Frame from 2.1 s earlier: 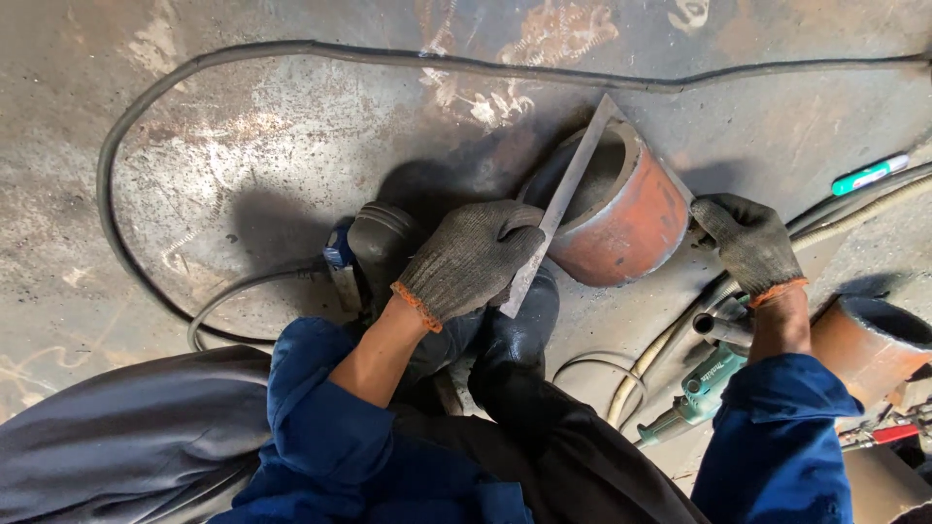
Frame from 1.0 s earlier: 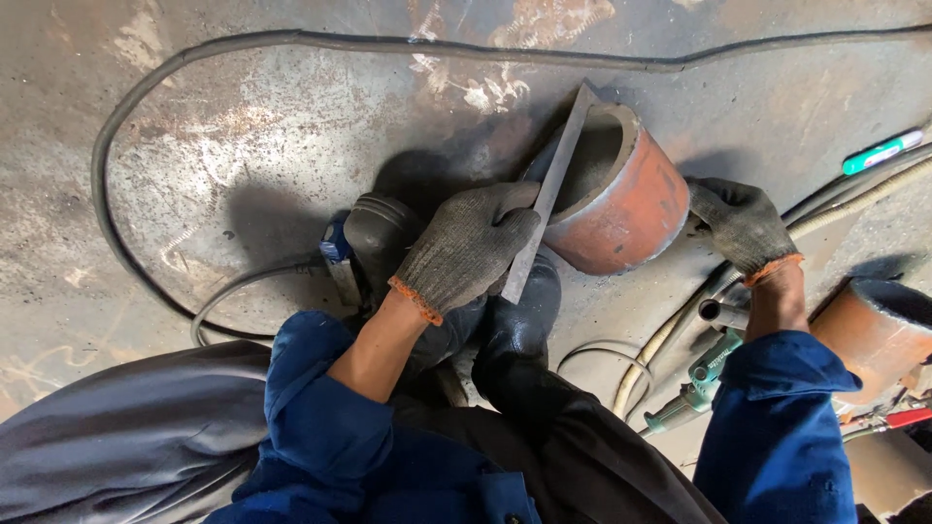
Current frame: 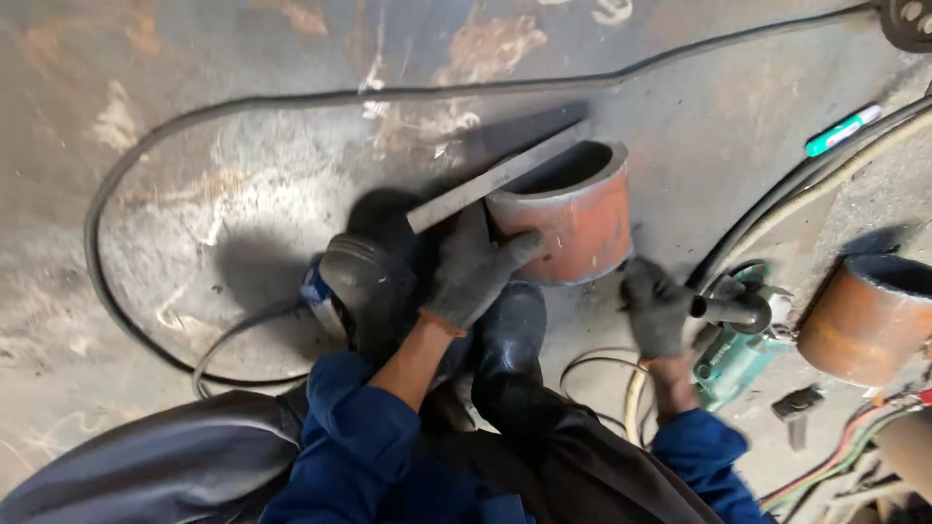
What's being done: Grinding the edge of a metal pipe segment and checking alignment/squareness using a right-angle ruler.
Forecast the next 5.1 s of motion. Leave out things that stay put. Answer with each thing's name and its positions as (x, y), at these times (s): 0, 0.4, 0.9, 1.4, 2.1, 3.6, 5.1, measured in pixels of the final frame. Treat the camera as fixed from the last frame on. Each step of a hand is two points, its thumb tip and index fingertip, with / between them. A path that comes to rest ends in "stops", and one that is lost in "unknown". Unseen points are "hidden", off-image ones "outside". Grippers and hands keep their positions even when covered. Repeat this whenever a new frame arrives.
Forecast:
steel right-angle ruler: (536, 156) (538, 163) (517, 175) (510, 205) (490, 198) (517, 194) (511, 200)
rusty red pipe segment: (564, 213) (593, 223) (583, 213) (577, 195) (568, 212) (555, 217) (531, 227)
left hand: (538, 238)/(500, 186) (537, 218)/(506, 166) (547, 203)/(509, 153) (549, 194)/(496, 159) (526, 209)/(480, 169) (516, 211)/(472, 175) (490, 217)/(445, 186)
right hand: (635, 268)/(630, 260) (590, 287)/(573, 296) (558, 310)/(548, 301) (554, 324)/(542, 311) (552, 314)/(539, 313) (573, 289)/(557, 278) (568, 293)/(553, 282)

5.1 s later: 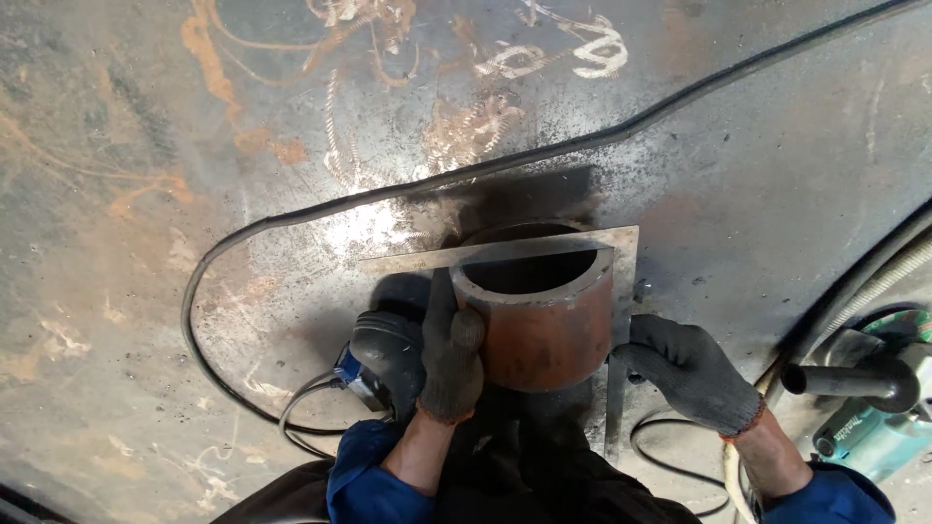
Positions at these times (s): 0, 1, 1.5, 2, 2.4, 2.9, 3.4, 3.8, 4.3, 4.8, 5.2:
steel right-angle ruler: (553, 246) (568, 245) (568, 244) (556, 247) (556, 248) (553, 248) (563, 245) (562, 246) (581, 248) (572, 250) (570, 254)
left hand: (463, 319)/(453, 262) (474, 316)/(458, 260) (470, 319)/(453, 260) (481, 319)/(454, 265) (450, 318)/(454, 269) (445, 324)/(445, 268) (436, 316)/(457, 277) (443, 319)/(464, 267) (450, 313)/(462, 257) (460, 308)/(461, 263) (465, 309)/(464, 263)
right hand: (626, 355)/(613, 336) (636, 362)/(621, 343) (637, 362)/(623, 342) (631, 360)/(619, 347) (630, 363)/(614, 341) (628, 362)/(617, 348) (635, 363)/(621, 347) (632, 361)/(623, 350) (637, 363)/(629, 352) (634, 372)/(631, 358) (639, 372)/(628, 353)

